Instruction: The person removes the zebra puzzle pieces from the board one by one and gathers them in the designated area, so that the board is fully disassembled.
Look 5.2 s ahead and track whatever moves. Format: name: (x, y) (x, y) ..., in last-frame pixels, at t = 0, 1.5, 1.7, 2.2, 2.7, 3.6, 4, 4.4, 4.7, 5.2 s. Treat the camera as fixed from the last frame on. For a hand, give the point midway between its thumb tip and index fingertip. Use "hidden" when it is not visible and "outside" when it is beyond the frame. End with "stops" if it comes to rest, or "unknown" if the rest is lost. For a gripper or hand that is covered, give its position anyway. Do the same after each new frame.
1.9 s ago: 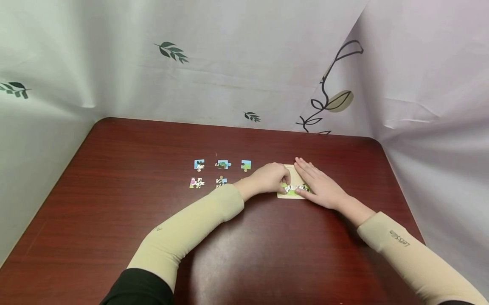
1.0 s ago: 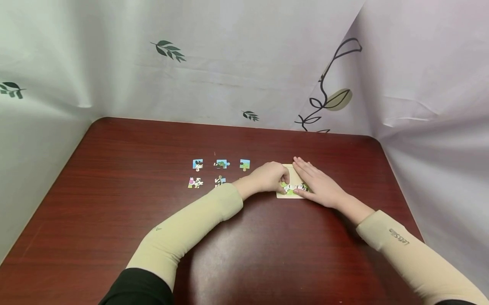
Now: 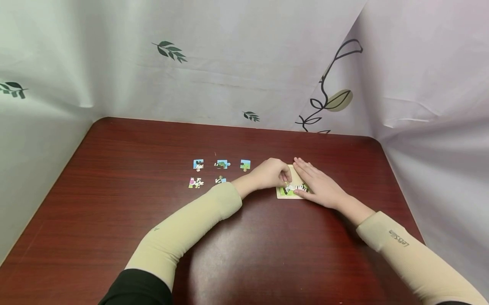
green zebra corner puzzle piece: (283, 191) (235, 185) (225, 190) (199, 202) (194, 206) stops
left hand: (285, 184) (233, 178) (221, 182) (196, 195) (191, 199) (193, 198) (195, 195) (208, 193) (223, 192) (252, 188)

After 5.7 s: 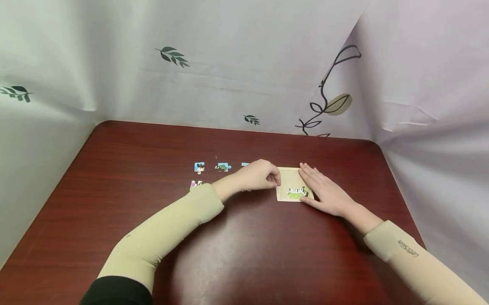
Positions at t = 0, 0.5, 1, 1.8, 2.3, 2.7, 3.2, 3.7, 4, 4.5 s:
left hand: (274, 186) (285, 187) (287, 190) (288, 192) stops

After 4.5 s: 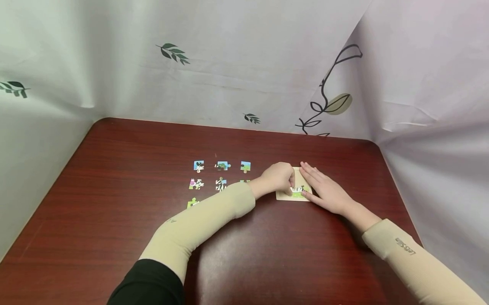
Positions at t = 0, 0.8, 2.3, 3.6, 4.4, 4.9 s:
zebra legs edge puzzle piece: (296, 192) (294, 192) (236, 198) (220, 206) stops
left hand: (288, 193) (289, 189) (230, 194) (212, 203) (214, 200) (241, 188)

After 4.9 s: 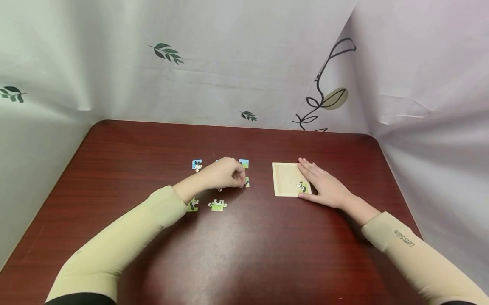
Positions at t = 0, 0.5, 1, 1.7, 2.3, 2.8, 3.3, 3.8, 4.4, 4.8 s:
green zebra corner puzzle piece: (303, 187) (303, 187) (303, 187) (303, 187) (303, 188) (301, 188) (297, 184) (269, 187) (248, 205) (243, 210)
left hand: (239, 185) (272, 175) (292, 179) (297, 182) (298, 185) (297, 181) (293, 178) (267, 181) (245, 199) (239, 203)

